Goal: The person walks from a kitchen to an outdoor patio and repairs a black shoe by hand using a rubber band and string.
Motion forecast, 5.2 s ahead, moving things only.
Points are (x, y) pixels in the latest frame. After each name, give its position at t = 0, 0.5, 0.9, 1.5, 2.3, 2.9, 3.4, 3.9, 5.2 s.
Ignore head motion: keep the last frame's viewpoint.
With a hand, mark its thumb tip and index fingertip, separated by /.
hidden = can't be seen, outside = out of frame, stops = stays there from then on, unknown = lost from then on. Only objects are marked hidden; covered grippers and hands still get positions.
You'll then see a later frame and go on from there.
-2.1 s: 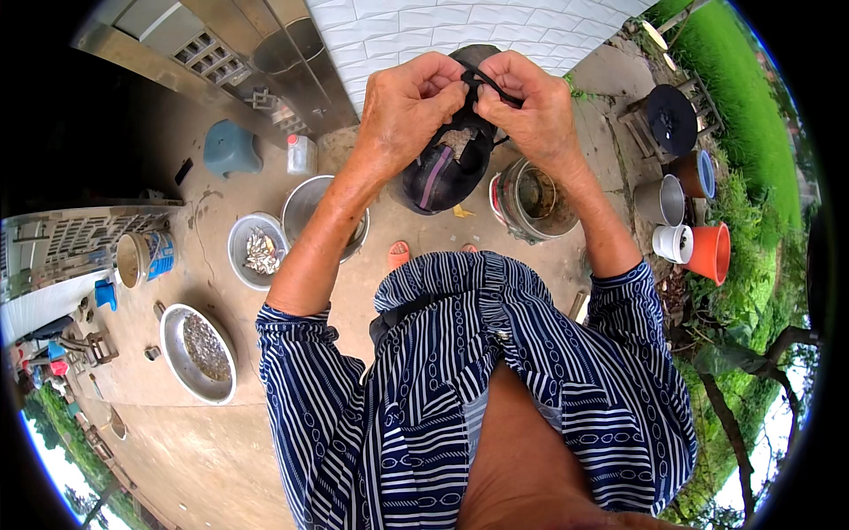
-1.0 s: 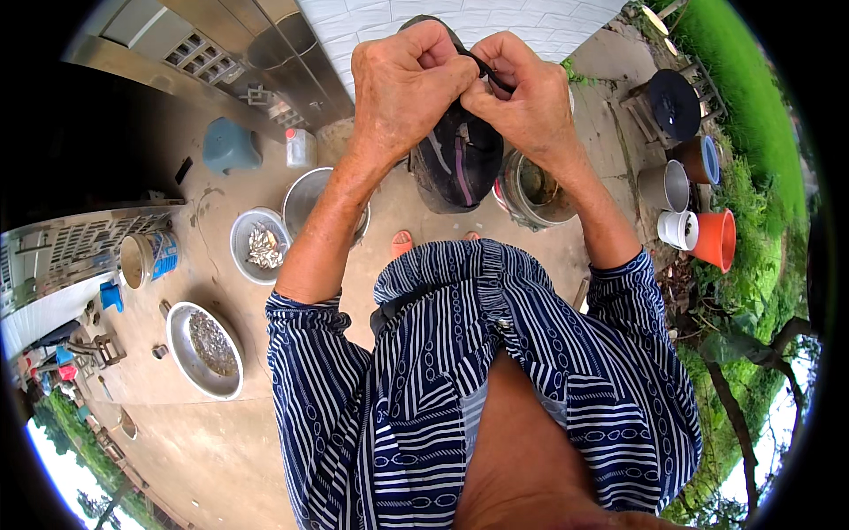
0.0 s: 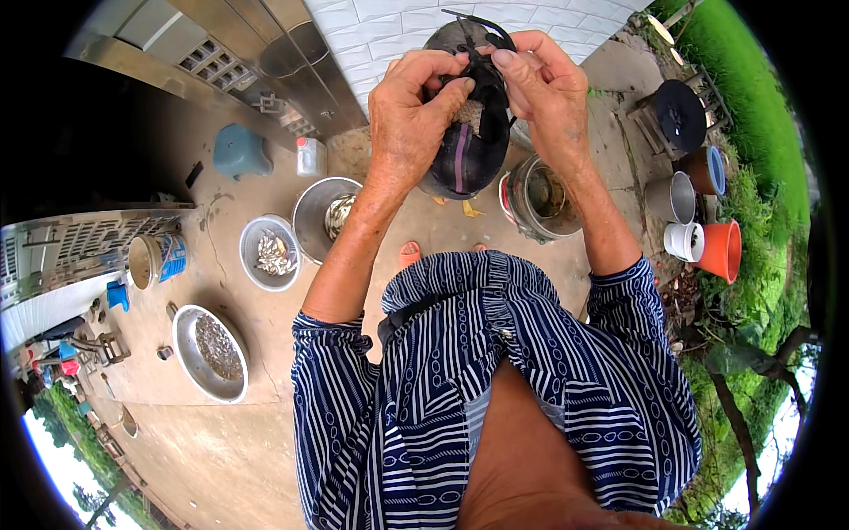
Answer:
black shoe with purple heel stripe: (467, 117) (469, 118) (458, 140) (445, 141) (450, 136) (449, 149) (445, 167) (445, 158) (448, 120)
black shoelace: (486, 42) (456, 50) (471, 48) (517, 46) (516, 69) (519, 118) (506, 92) (479, 92) (417, 87)
left hand: (465, 83)/(459, 68) (461, 59)/(461, 53) (449, 61)/(452, 62) (439, 85)/(441, 82) (456, 90)/(455, 72) (441, 97)/(439, 84) (450, 113)/(452, 102) (436, 86)/(454, 82) (400, 89)/(374, 83)
right hand: (501, 59)/(493, 53) (500, 71)/(487, 53) (535, 28)/(511, 40) (596, 16)/(575, 15) (560, 37)/(556, 30) (553, 44)/(542, 58) (529, 83)/(525, 95) (485, 93)/(471, 81) (458, 75)/(454, 64)

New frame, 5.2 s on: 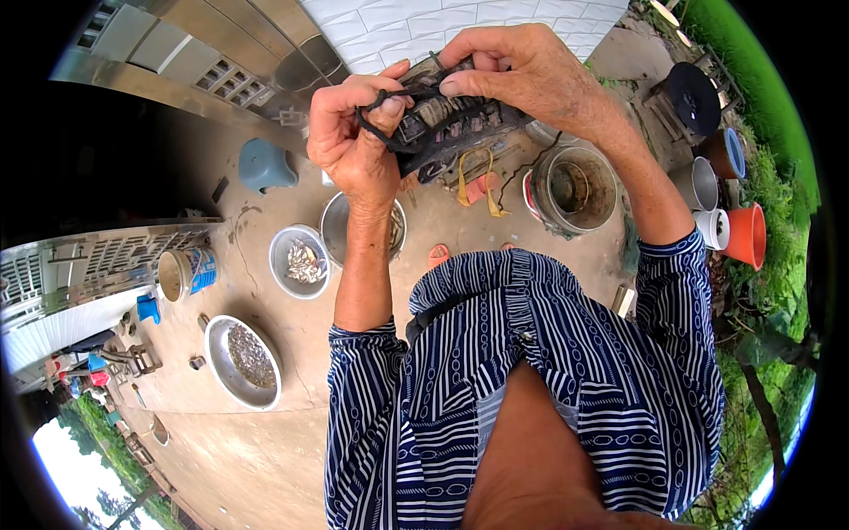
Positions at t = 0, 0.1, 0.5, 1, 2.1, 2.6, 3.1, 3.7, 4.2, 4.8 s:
black shoe with purple heel stripe: (448, 126) (454, 123) (463, 126) (484, 125) (490, 137) (450, 141) (448, 121) (447, 133) (442, 124) (472, 96)
black shoelace: (414, 95) (417, 98) (428, 102) (480, 80) (502, 64) (439, 81) (440, 61) (441, 75) (466, 70) (513, 48)
left hand: (397, 100)/(371, 97) (397, 104)/(373, 100) (416, 109)/(395, 105) (447, 107)/(434, 92) (451, 95)/(447, 86) (427, 62)/(417, 50) (399, 50)/(402, 57) (411, 29)/(414, 35) (328, 61)/(336, 66) (408, 111)/(397, 81)
right hand: (454, 80)/(450, 68) (457, 75)/(451, 65) (465, 70)/(460, 70) (504, 15)/(505, 28) outside (452, 95)/(444, 78) (478, 26)/(480, 17) (444, 85)/(442, 80) (510, 31)/(546, 74) (565, 11)/(586, 63)

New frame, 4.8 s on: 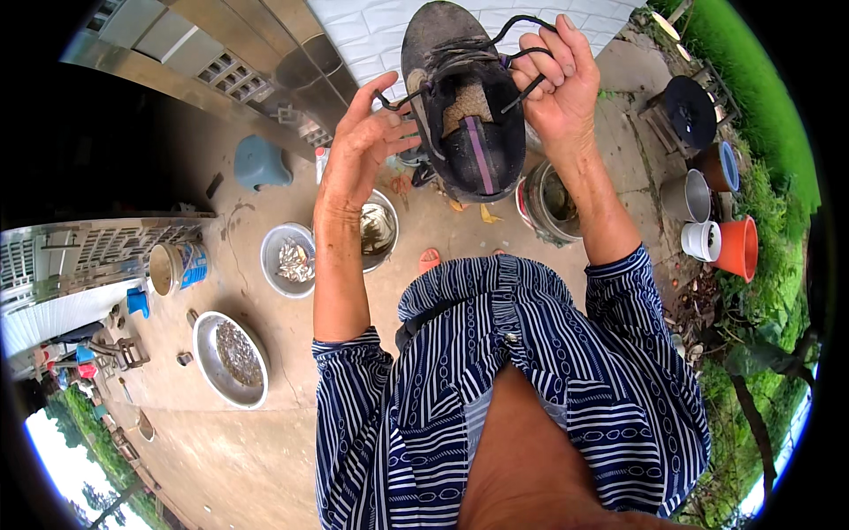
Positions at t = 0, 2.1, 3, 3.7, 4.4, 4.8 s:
black shoe with purple heel stripe: (462, 103) (462, 113) (489, 138) (464, 142) (466, 144) (486, 150)
black shoelace: (504, 56) (494, 133) (509, 114) (505, 100) (471, 124) (535, 131)
left hand: (398, 116)/(388, 86) (438, 124)/(446, 103) (454, 130)/(461, 117) (438, 149)/(425, 144) (462, 127)/(456, 127) (518, 161)/(500, 157)
right hand: (559, 19)/(578, 72) (511, 109)/(512, 114) (553, 86)/(524, 64) (541, 54)/(534, 55) (484, 115)/(479, 116) (544, 125)/(558, 146)

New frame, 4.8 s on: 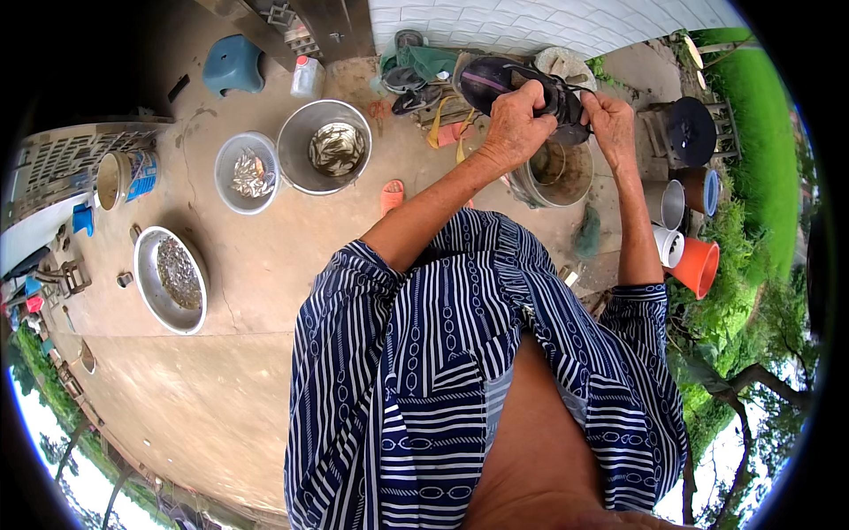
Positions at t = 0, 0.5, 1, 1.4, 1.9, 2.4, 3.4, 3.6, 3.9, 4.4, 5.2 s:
black shoe with purple heel stripe: (520, 95) (531, 119) (534, 121) (511, 101) (485, 51) (534, 40) (491, 31) (522, 32) (548, 45) (542, 53) (524, 33)
black shoelace: (573, 95) (578, 115) (563, 94) (558, 87) (549, 88) (540, 63) (497, 36) (525, 39) (557, 52) (551, 85) (517, 84)
left hand: (550, 117)/(532, 107) (557, 136)/(543, 127) (527, 115)/(520, 112) (539, 111)/(519, 123) (451, 45)/(461, 46) (512, 58)/(505, 42) (488, 38)/(477, 20) (509, 42)/(499, 26) (543, 61)/(540, 40) (530, 40)/(527, 32) (503, 10)/(500, 1)
right hand: (584, 94)/(590, 118) (599, 99)/(599, 118) (596, 80)/(582, 89) (592, 70)/(582, 76) (602, 116)/(589, 119) (558, 81)/(553, 89) (464, 183)/(451, 173) (541, 92)/(537, 79) (564, 60)/(571, 56) (555, 95)/(551, 83) (525, 136)/(506, 127)

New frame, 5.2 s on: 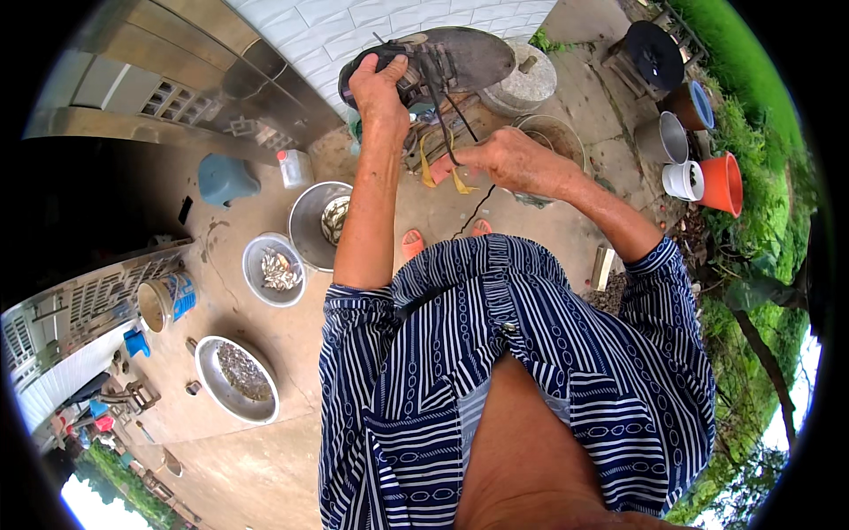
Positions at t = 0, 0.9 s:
black shoe with purple heel stripe: (431, 66) (448, 99)
left hand: (401, 56)/(394, 48) (440, 72)/(441, 65)
right hand: (474, 165)/(456, 164) (476, 67)/(474, 58)

